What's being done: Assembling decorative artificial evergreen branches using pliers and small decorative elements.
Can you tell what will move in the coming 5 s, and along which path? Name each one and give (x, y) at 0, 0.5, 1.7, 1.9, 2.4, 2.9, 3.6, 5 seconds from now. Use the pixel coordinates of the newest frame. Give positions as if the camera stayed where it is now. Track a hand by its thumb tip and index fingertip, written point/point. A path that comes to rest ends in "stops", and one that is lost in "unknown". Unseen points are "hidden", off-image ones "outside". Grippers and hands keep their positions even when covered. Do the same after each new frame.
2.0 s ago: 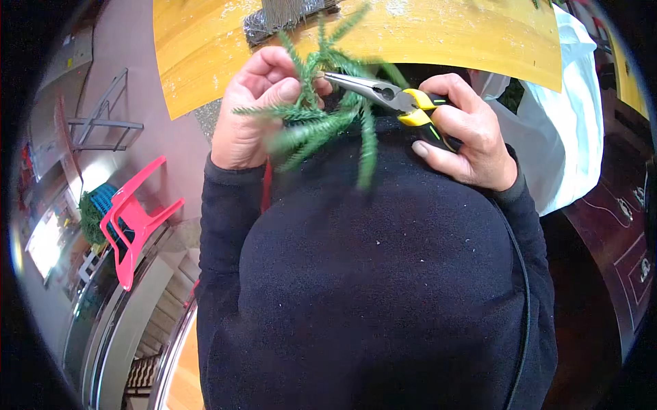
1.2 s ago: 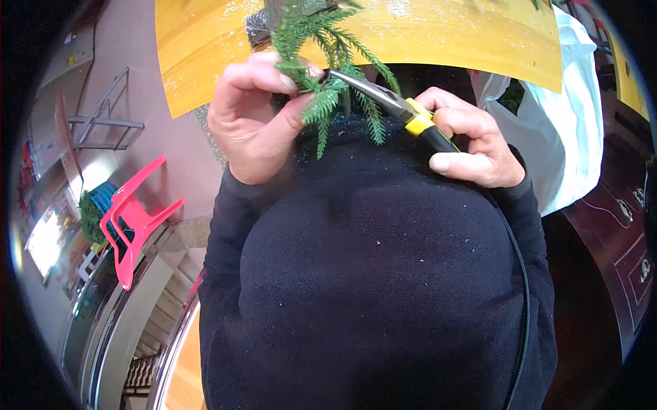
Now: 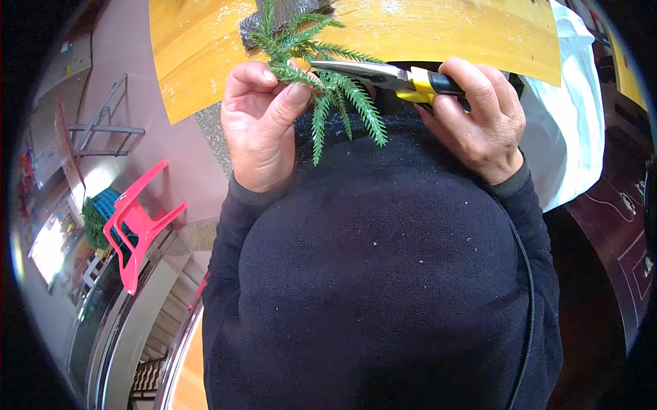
yellow and black needle-nose pliers: (409, 81) (395, 108) (397, 117) (397, 122) (400, 113) (400, 120) (393, 110) outside
evergreen sprig with pine cone: (308, 67) (287, 73) (294, 75) (293, 79) (299, 67) (300, 71) (285, 63) (288, 55)
left hand: (300, 92)/(265, 77) (300, 104)/(260, 85) (301, 116)/(256, 97) (296, 113)/(257, 97) (294, 102)/(255, 81) (301, 112)/(260, 93) (299, 100)/(248, 101) (237, 82)/(227, 63)
right hand: (432, 101)/(447, 98) (412, 149)/(430, 129) (417, 177)/(445, 146) (421, 176)/(447, 150) (421, 193)/(446, 155) (429, 201)/(444, 164) (407, 171)/(417, 147) (484, 10)/(503, 3)

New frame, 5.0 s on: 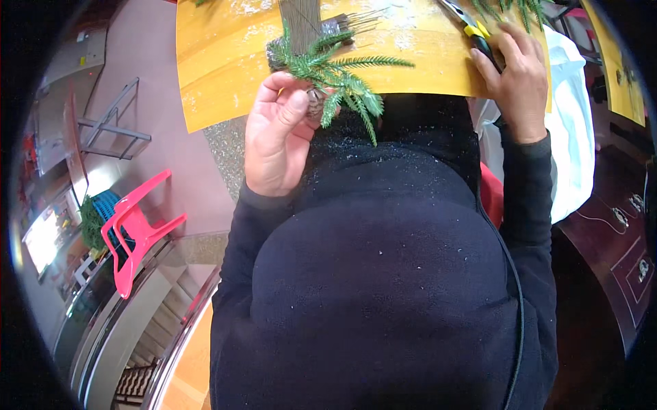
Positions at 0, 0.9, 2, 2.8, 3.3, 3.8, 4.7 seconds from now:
yellow and black needle-nose pliers: (473, 29) (471, 14) stops
evergreen sprig with pine cone: (326, 80) (382, 106) (280, 141) (134, 55) (98, 53) outside (319, 104)
evergreen sprig with pine cone: hidden outside outside outside outside outside (337, 104)
left hand: (300, 96)/(288, 80) (384, 138)/(360, 76) (171, 113)/(194, 83) (163, 150)/(165, 132) (96, 83)/(87, 82) outside (245, 1)/outside
right hand: (480, 52)/(495, 46) (415, 121)/(408, 97) (303, 135)/(272, 107) (93, 64)/(78, 60) (218, 137)/(198, 126) (399, 103)/(390, 88) (394, 81)/(357, 24)

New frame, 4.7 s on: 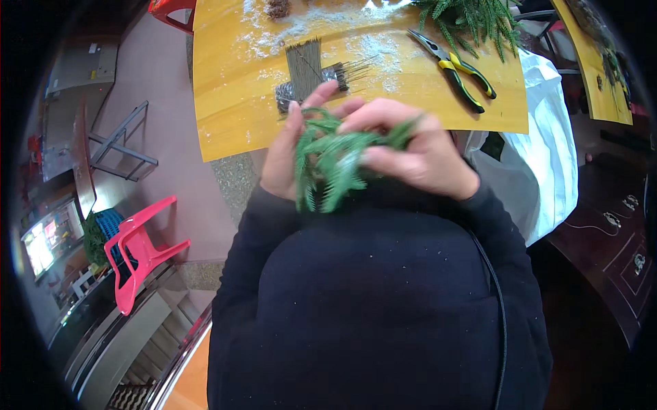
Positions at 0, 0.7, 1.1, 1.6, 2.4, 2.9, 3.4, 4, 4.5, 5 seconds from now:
evergreen sprig with pine cone: (339, 149) outside hidden hidden hidden hidden hidden hidden hidden hidden
small brown pine cone: (278, 11) (278, 11) (278, 11) (278, 11) hidden hidden (280, 12) (310, 11) (307, 126) (314, 134)
thin piece of wire: hidden hidden hidden hidden hidden hidden (417, 59) (414, 57) (340, 145) (344, 153)
left hand: (289, 98)/(336, 88) (281, 157)/(327, 135) (275, 164)/(307, 146) (245, 113)/(238, 100) (311, 127)/(284, 88) (311, 116)/(282, 79) (282, 8)/(277, 1) (332, 1)/outside (314, 144)/(303, 121) (325, 155)/(311, 137)

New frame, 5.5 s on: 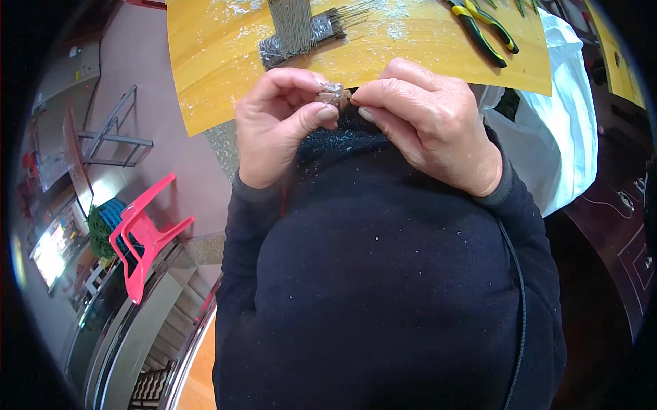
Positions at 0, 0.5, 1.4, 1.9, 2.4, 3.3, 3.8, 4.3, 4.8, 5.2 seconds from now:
yellow and black needle-nose pliers: (468, 13) (468, 13) (468, 13) (468, 13) (468, 13) (468, 13) (468, 13) (468, 13) (457, 13) (431, 139)
small brown pine cone: (332, 98) (333, 87) (360, 89) (381, 97) (401, 125) (381, 124) (404, 122) (419, 123) (307, 294) (251, 370)
thin piece of wire: (349, 98) (361, 89) (382, 90) (361, 81) (414, 126) (404, 119) (423, 112) (361, 199) (292, 291) (254, 341)
left hand: (329, 109)/(313, 84) (328, 93)/(328, 64) (358, 96)/(352, 61) (377, 103)/(380, 75) (403, 148)/(411, 145) (395, 133)/(386, 108) (408, 127)/(406, 106) (419, 126)/(422, 109) (314, 236)/(322, 213) (254, 348)/(266, 336)
right hand: (371, 110)/(366, 99) (391, 106)/(387, 94) (404, 100)/(405, 91) (414, 102)/(418, 95) (418, 147)/(428, 138) (414, 137)/(420, 125) (426, 126)/(444, 112) (457, 131)/(476, 117) (500, 57)/(521, 54) (370, 348)/(389, 333)

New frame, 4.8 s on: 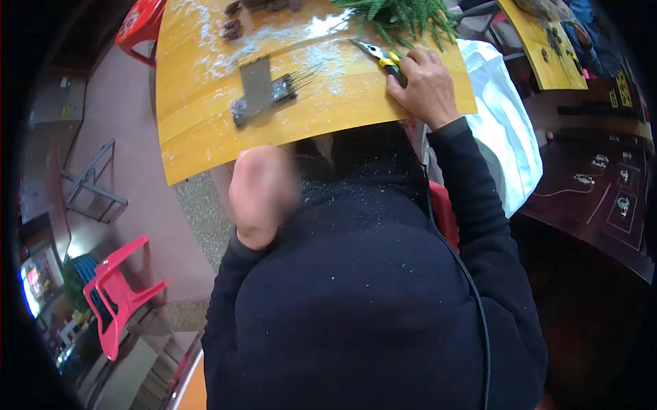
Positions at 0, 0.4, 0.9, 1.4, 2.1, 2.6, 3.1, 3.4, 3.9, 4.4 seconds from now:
yellow and black needle-nose pliers: (389, 61) (324, 249) (309, 316) (328, 309) (316, 295) (318, 303) (331, 332) (351, 343) (331, 296) (333, 299)
small brown pine cone: (270, 211) (223, 292) (243, 333) (247, 324) (252, 313) (260, 330) (271, 351) (280, 366) (259, 321) (273, 313)
thin piece of wire: (257, 225) (223, 279) (259, 326) (275, 327) (265, 302) (263, 315) (275, 338) (286, 357) (274, 307) (283, 302)
left hand: (273, 167)/(278, 155) (221, 293)/(233, 282) (253, 336)/(252, 329) (268, 344)/(275, 338) (256, 313)/(254, 307) (256, 336)/(265, 331) (268, 354)/(260, 362) (264, 372)/(287, 348) (246, 327)/(256, 305) (268, 317)/(268, 306)
right hand: (391, 75)/(405, 68) (327, 297)/(342, 283) (312, 354)/(328, 341) (331, 344)/(346, 333) (315, 326)/(331, 319) (321, 337)/(337, 328) (339, 369)/(345, 359) (361, 380)/(375, 369) (331, 333)/(344, 320) (336, 335)/(343, 321)

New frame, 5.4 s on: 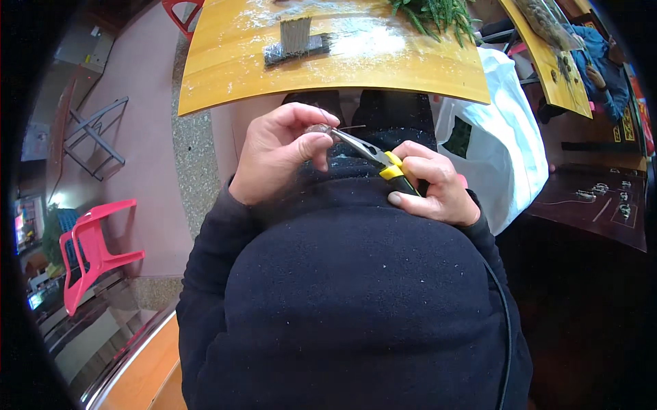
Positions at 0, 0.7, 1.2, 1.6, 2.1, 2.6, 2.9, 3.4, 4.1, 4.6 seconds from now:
yellow and black needle-nose pliers: (388, 162) (381, 149) (381, 155) (387, 157) (389, 149) (398, 144) (393, 151) (393, 145) (405, 129) (428, 56)
small brown pine cone: (318, 132) (315, 127) (320, 130) (333, 130) (331, 122) (338, 114) (334, 127) (333, 115) (342, 101) (279, 99)
thin piece of wire: (340, 127) (338, 115) (333, 115) (343, 117) (345, 112) (358, 102) (354, 109) (354, 99) (365, 88) (301, 69)
left hand: (329, 140)/(331, 119) (329, 136)/(325, 114) (331, 136)/(318, 121) (326, 130)/(331, 117) (336, 130)/(332, 111) (344, 124)/(334, 107) (322, 105)/(339, 118) (340, 121)/(333, 99) (346, 94)/(352, 92) (253, 82)/(296, 90)
right hand: (392, 201)/(415, 189) (381, 193)/(410, 174) (392, 188)/(409, 177) (395, 189)/(410, 178) (394, 191)/(414, 175) (404, 181)/(425, 171) (400, 186)/(421, 175) (400, 181)/(421, 172) (414, 169)/(438, 158) (429, 73)/(446, 71)

